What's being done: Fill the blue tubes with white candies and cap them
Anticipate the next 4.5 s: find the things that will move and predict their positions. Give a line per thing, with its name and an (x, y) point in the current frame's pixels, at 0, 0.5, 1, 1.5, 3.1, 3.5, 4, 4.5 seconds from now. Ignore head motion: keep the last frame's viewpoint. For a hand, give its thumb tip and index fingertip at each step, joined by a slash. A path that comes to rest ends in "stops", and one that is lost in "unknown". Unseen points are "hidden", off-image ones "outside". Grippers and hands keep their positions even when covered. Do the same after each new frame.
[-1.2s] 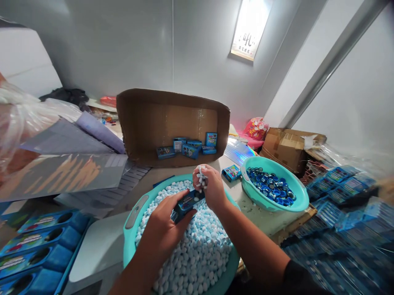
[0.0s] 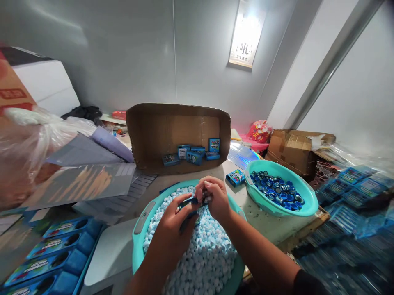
blue rectangular candy tube: (190, 210) (189, 211) (191, 207) (190, 210) (107, 243) (107, 243) (107, 243) (110, 238)
left hand: (193, 214)/(199, 204) (192, 214)/(191, 204) (193, 214)/(191, 204) (192, 214)/(188, 205) (15, 282)/outside (161, 260)/(168, 248) (149, 251)/(151, 232) (112, 247)/(100, 227)
right hand: (204, 183)/(197, 189) (200, 188)/(195, 189) (203, 193)/(199, 191) (205, 186)/(200, 182) (199, 214)/(199, 217) (199, 214)/(199, 217) (199, 218)/(200, 218) unknown

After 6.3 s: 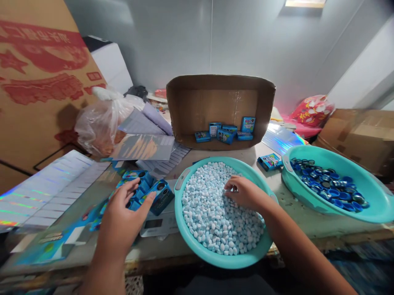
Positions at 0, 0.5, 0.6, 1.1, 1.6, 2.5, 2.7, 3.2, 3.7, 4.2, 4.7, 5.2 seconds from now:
blue rectangular candy tube: (159, 197) (159, 197) (159, 197) (167, 179) (176, 170) (186, 162) (181, 166) (157, 187) stops
left hand: (153, 192)/(141, 182) (137, 194)/(131, 186) (139, 194)/(132, 186) (173, 191)/(173, 179) (181, 190)/(195, 177) (187, 179)/(199, 169) (180, 180)/(188, 169) (157, 189)/(151, 182) (237, 232)/(231, 217) (231, 231)/(234, 238) (230, 230)/(235, 227) (225, 225)/(228, 213)
right hand: (227, 194)/(224, 194) (229, 192)/(226, 195) (229, 191)/(226, 194) (225, 179)/(222, 179) (227, 176)/(225, 174) (227, 177)/(226, 180) (227, 177)/(226, 180) (224, 192)/(221, 188) (230, 189)/(224, 193) (227, 193)/(225, 191) stops

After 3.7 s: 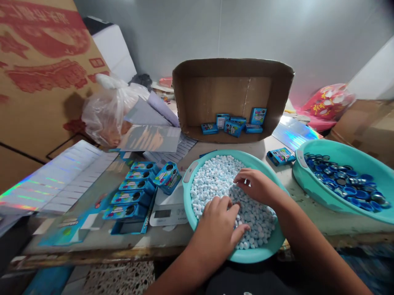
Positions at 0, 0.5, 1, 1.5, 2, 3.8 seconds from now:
blue rectangular candy tube: (167, 177) (167, 177) (167, 177) (167, 177) (172, 168) (168, 180)
left hand: (247, 227)/(241, 211) (241, 226)/(244, 232) (241, 225)/(246, 222) (236, 219)/(240, 208) (176, 175)/(175, 162) (140, 182)/(130, 173)
right hand: (239, 183)/(234, 187) (236, 187)/(233, 185) (237, 186)/(234, 185) (237, 186)/(234, 185) (236, 187)/(233, 184) (237, 191)/(235, 188)

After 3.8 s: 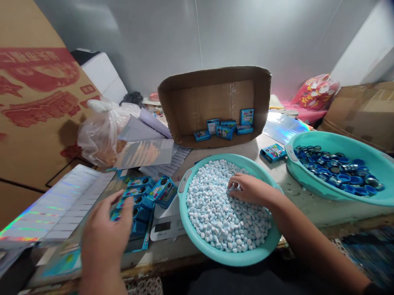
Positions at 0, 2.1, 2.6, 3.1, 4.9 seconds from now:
blue rectangular candy tube: (163, 192) (86, 279) (79, 292) (88, 272) hidden
left hand: (135, 198)/(125, 191) (125, 256)/(105, 268) (121, 261)/(105, 284) (126, 247)/(109, 242) unknown

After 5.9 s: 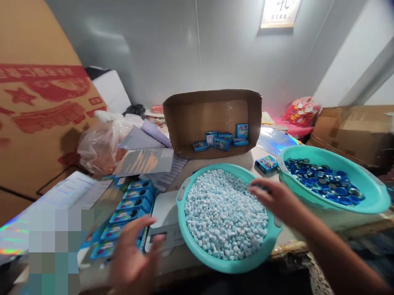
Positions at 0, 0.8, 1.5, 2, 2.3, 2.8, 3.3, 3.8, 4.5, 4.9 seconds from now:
handful of shiny blue caps: (285, 186) (230, 207) (235, 204) (230, 218) (229, 220) (235, 213) (232, 217) (234, 215) (236, 211) (227, 222)
round blue cap: hidden hidden hidden (225, 210) (202, 204) (136, 191) hidden hidden hidden hidden
round blue cap: hidden hidden hidden hidden hidden hidden hidden (210, 210) (135, 213) hidden
right hand: (252, 187)/(250, 191) (216, 203)/(208, 202) (224, 196)/(215, 199) (225, 192)/(224, 226) (219, 197)/(213, 218) (227, 189)/(218, 209) (226, 192)/(216, 206) (232, 186)/(211, 198) (232, 185)/(217, 197) (223, 197)/(211, 216)

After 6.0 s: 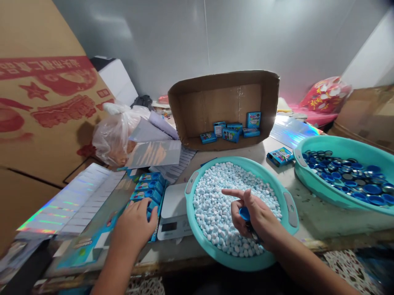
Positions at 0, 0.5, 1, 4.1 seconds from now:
handful of shiny blue caps: (245, 216) (242, 228) (244, 233) hidden
left hand: (154, 209)/(150, 205) (229, 225)/(230, 214) (238, 235)/(243, 237) unknown
right hand: (242, 187)/(221, 192) (243, 197)/(215, 200) (242, 198)/(215, 198) unknown

